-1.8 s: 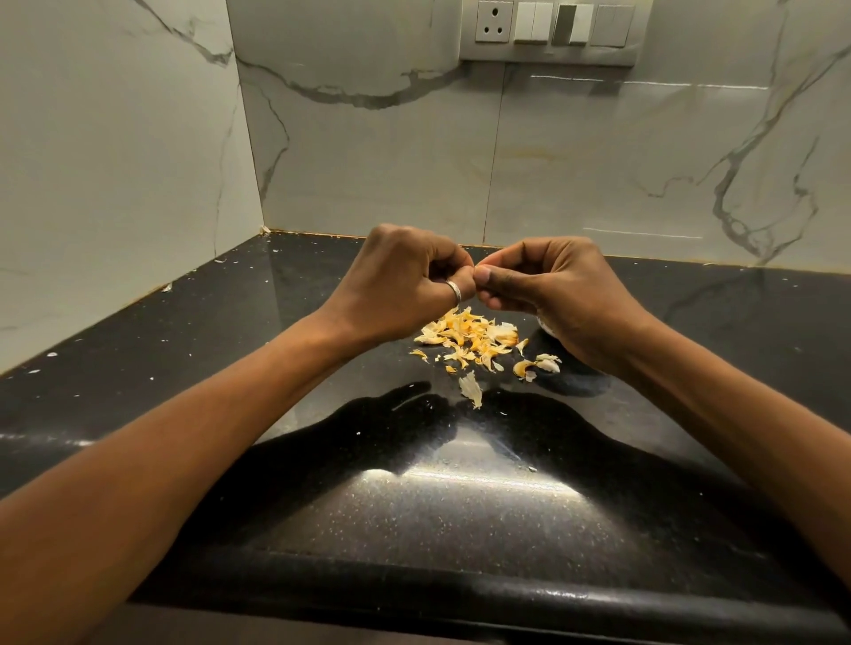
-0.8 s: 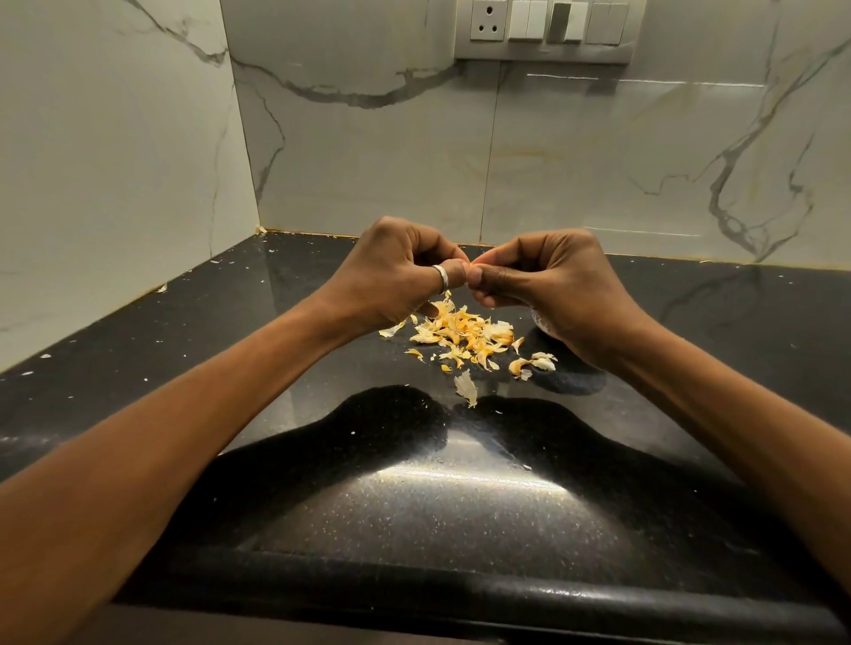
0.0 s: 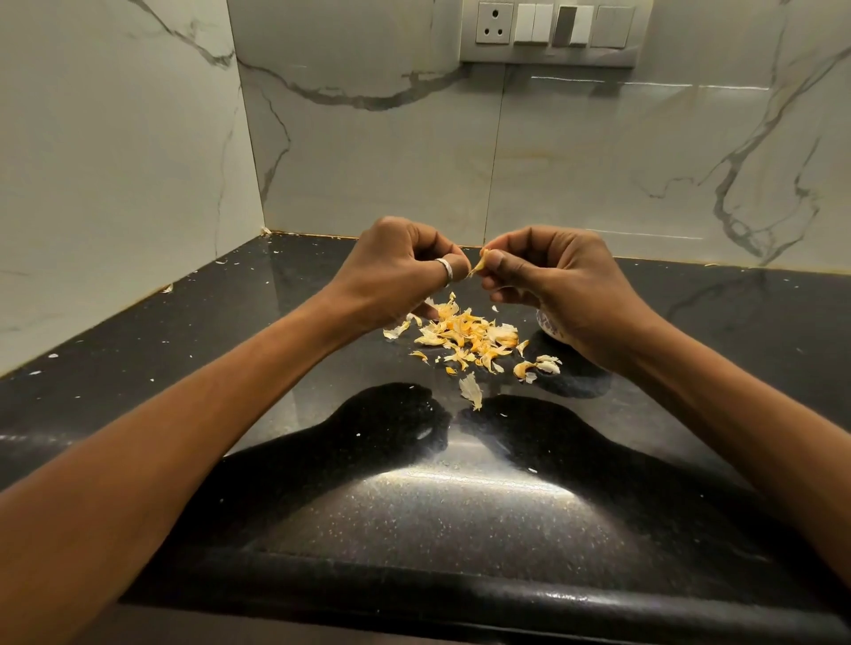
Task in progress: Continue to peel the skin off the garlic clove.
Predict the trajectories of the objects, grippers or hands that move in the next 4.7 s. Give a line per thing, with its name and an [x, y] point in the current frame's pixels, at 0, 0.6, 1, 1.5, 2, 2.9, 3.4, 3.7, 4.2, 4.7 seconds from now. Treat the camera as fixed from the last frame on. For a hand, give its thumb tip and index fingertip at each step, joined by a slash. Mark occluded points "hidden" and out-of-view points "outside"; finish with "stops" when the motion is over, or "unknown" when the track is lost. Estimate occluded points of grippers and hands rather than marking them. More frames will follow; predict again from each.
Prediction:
left hand: [464, 261]/[460, 269] [476, 268]/[459, 276] [481, 273]/[467, 285] [466, 264]/[471, 273] [466, 271]/[468, 283] [463, 258]/[457, 268] [458, 245]/[446, 262] [466, 269]/[456, 260] [474, 269]/[469, 270] [478, 272]/[462, 279]
right hand: [499, 265]/[486, 260] [482, 273]/[479, 269] [486, 278]/[478, 275] [500, 267]/[482, 257] [486, 272]/[479, 268] [495, 275]/[479, 256] [495, 274]/[484, 263] [494, 276]/[484, 262] [490, 286]/[481, 268] [488, 278]/[482, 266]

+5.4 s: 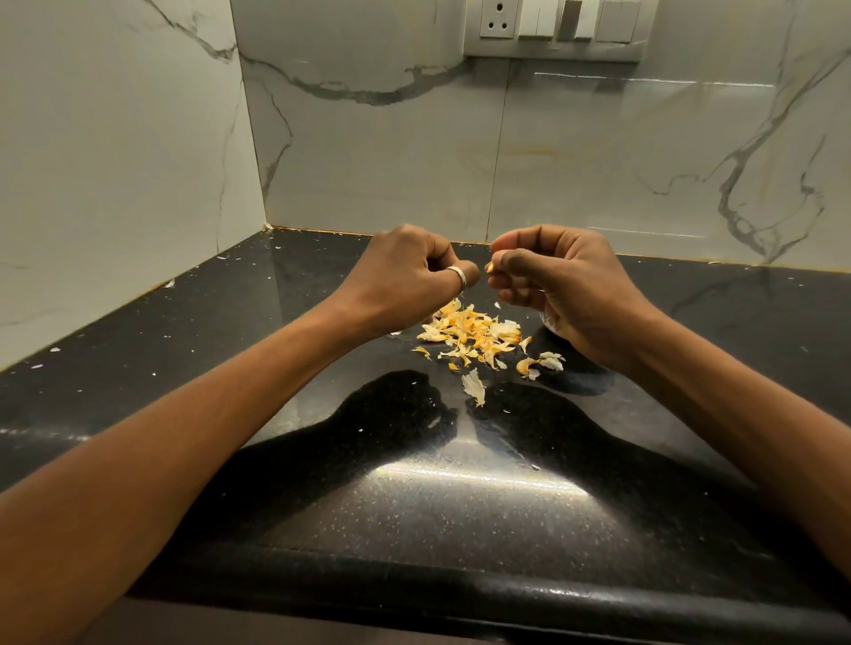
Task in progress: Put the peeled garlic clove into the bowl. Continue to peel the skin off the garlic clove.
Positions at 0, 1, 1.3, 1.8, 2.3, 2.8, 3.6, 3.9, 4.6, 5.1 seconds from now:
yellowish garlic clove: hidden hidden hidden hidden hidden hidden [480, 307] [478, 279] [477, 275] [480, 261]
left hand: [471, 265]/[456, 286] [477, 285]/[461, 295] [470, 293]/[453, 296] [482, 286]/[464, 275] [462, 287]/[453, 282] [456, 276]/[459, 270] [484, 312]/[474, 304] [475, 291]/[473, 291] [466, 292]/[476, 290] [474, 276]/[475, 270]
right hand: [503, 259]/[495, 253] [578, 284]/[574, 283] [540, 316]/[531, 308] [521, 371]/[503, 362] [495, 352]/[478, 351] [486, 334]/[491, 325] [483, 305]/[482, 303] [492, 287]/[481, 283] [484, 273]/[479, 276] [495, 261]/[484, 267]

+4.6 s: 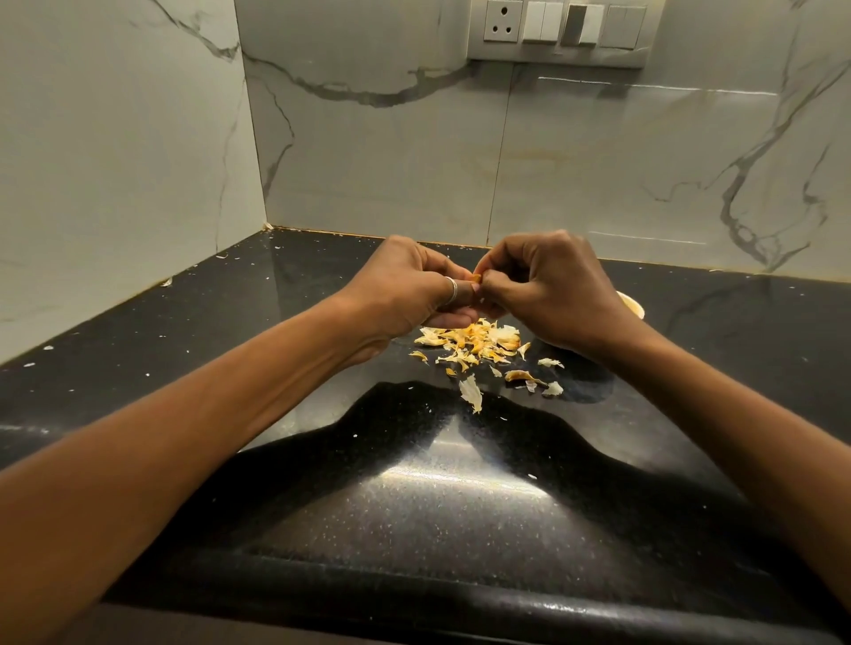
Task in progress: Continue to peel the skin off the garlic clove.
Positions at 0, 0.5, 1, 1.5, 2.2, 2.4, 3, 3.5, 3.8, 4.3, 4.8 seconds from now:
yellowish garlic clove: [476, 279] [479, 266] [483, 265] [472, 250] [484, 263] [484, 263] [481, 250] [482, 259] [483, 265] [490, 270] [489, 270]
left hand: [465, 296]/[475, 294] [473, 281]/[475, 274] [473, 281]/[488, 256] [469, 267]/[479, 237] [475, 282]/[493, 252] [477, 283]/[494, 253] [466, 268]/[485, 240] [470, 276]/[473, 254] [471, 280]/[484, 258] [473, 287]/[490, 268] [473, 287]/[491, 271]
right hand: [484, 278]/[478, 280] [494, 265]/[483, 272] [497, 263]/[485, 276] [505, 263]/[488, 278] [494, 264]/[489, 271] [494, 264]/[489, 273] [500, 259]/[496, 288] [494, 268]/[493, 267] [499, 251]/[495, 243] [504, 253]/[502, 243] [496, 256]/[492, 235]

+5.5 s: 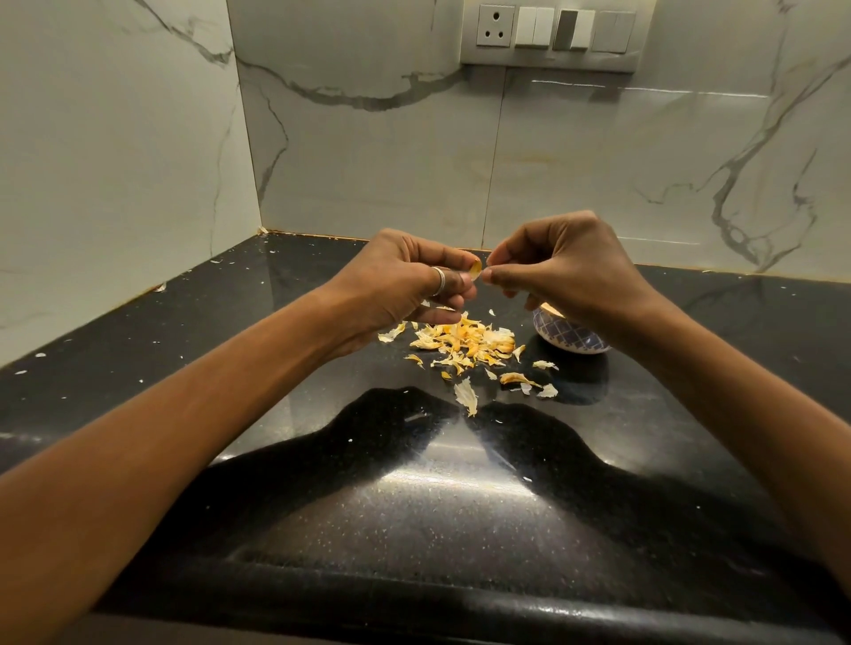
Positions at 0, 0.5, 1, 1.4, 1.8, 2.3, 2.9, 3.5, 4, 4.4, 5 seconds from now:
yellowish garlic clove: [475, 270] [475, 271] [476, 250] [478, 257] [470, 266] [463, 272] [463, 269] [472, 262] [478, 266] [480, 265] [468, 276]
left hand: [463, 285]/[474, 274] [459, 285]/[468, 285] [467, 262]/[473, 274] [464, 260]/[463, 256] [463, 265]/[458, 267] [452, 266]/[456, 274] [447, 261]/[454, 275] [444, 259]/[450, 274] [437, 257]/[440, 278] [475, 276]/[464, 278] [463, 280]/[460, 287]
right hand: [488, 273]/[492, 267] [485, 265]/[480, 261] [492, 268]/[477, 255] [486, 272]/[478, 264] [469, 277]/[464, 263] [468, 283]/[461, 269] [474, 284]/[465, 262] [480, 277]/[469, 253] [484, 271]/[481, 264] [484, 277]/[475, 266] [474, 274]/[472, 270]

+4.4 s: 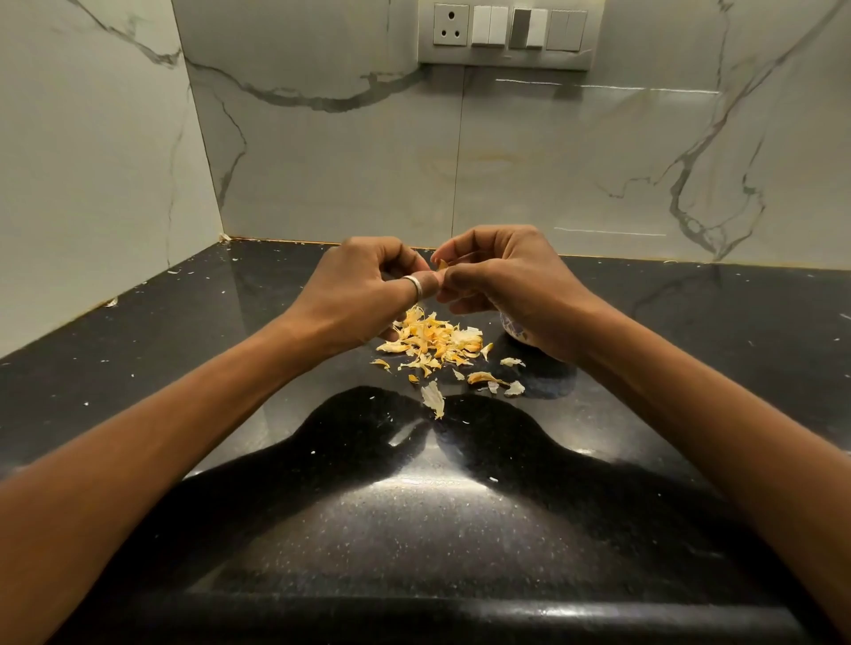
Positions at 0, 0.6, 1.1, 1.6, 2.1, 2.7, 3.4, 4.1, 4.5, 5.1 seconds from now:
yellowish garlic clove: [441, 266] [430, 277] [428, 281] [432, 278] [429, 281] [425, 281] [431, 266] [433, 272] [430, 274] [426, 282]
left hand: [437, 276]/[427, 280] [425, 281]/[423, 288] [427, 279]/[422, 293] [417, 273]/[423, 292] [435, 283]/[426, 284] [432, 284]/[419, 293] [413, 266]/[424, 280] [421, 277]/[428, 270] [433, 277]/[423, 276] [427, 274]/[420, 285]

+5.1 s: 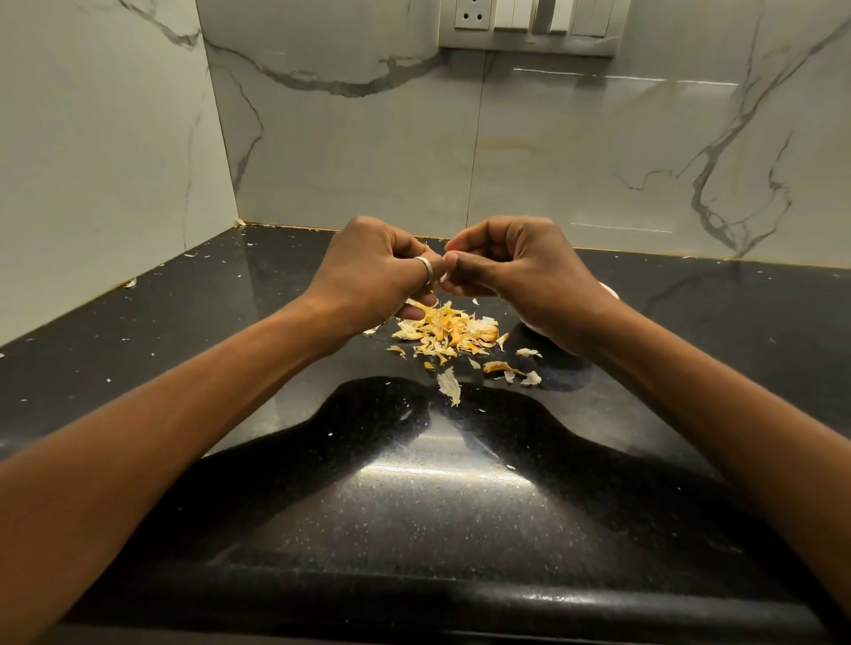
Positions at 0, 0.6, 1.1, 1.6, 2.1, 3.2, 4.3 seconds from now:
yellowish garlic clove: [444, 269] [448, 261] [452, 259] [456, 256] [449, 248] [451, 254] [451, 264]
left hand: [445, 261]/[438, 272] [436, 263]/[439, 272] [436, 249]/[444, 263] [434, 243]/[434, 267] [436, 262]/[440, 270] [441, 263]/[444, 264] [432, 269]/[440, 276]
right hand: [457, 266]/[451, 256] [456, 271]/[452, 250] [460, 264]/[453, 241] [463, 261]/[453, 233] [459, 260]/[453, 244] [464, 262]/[460, 246] [467, 267]/[444, 258]

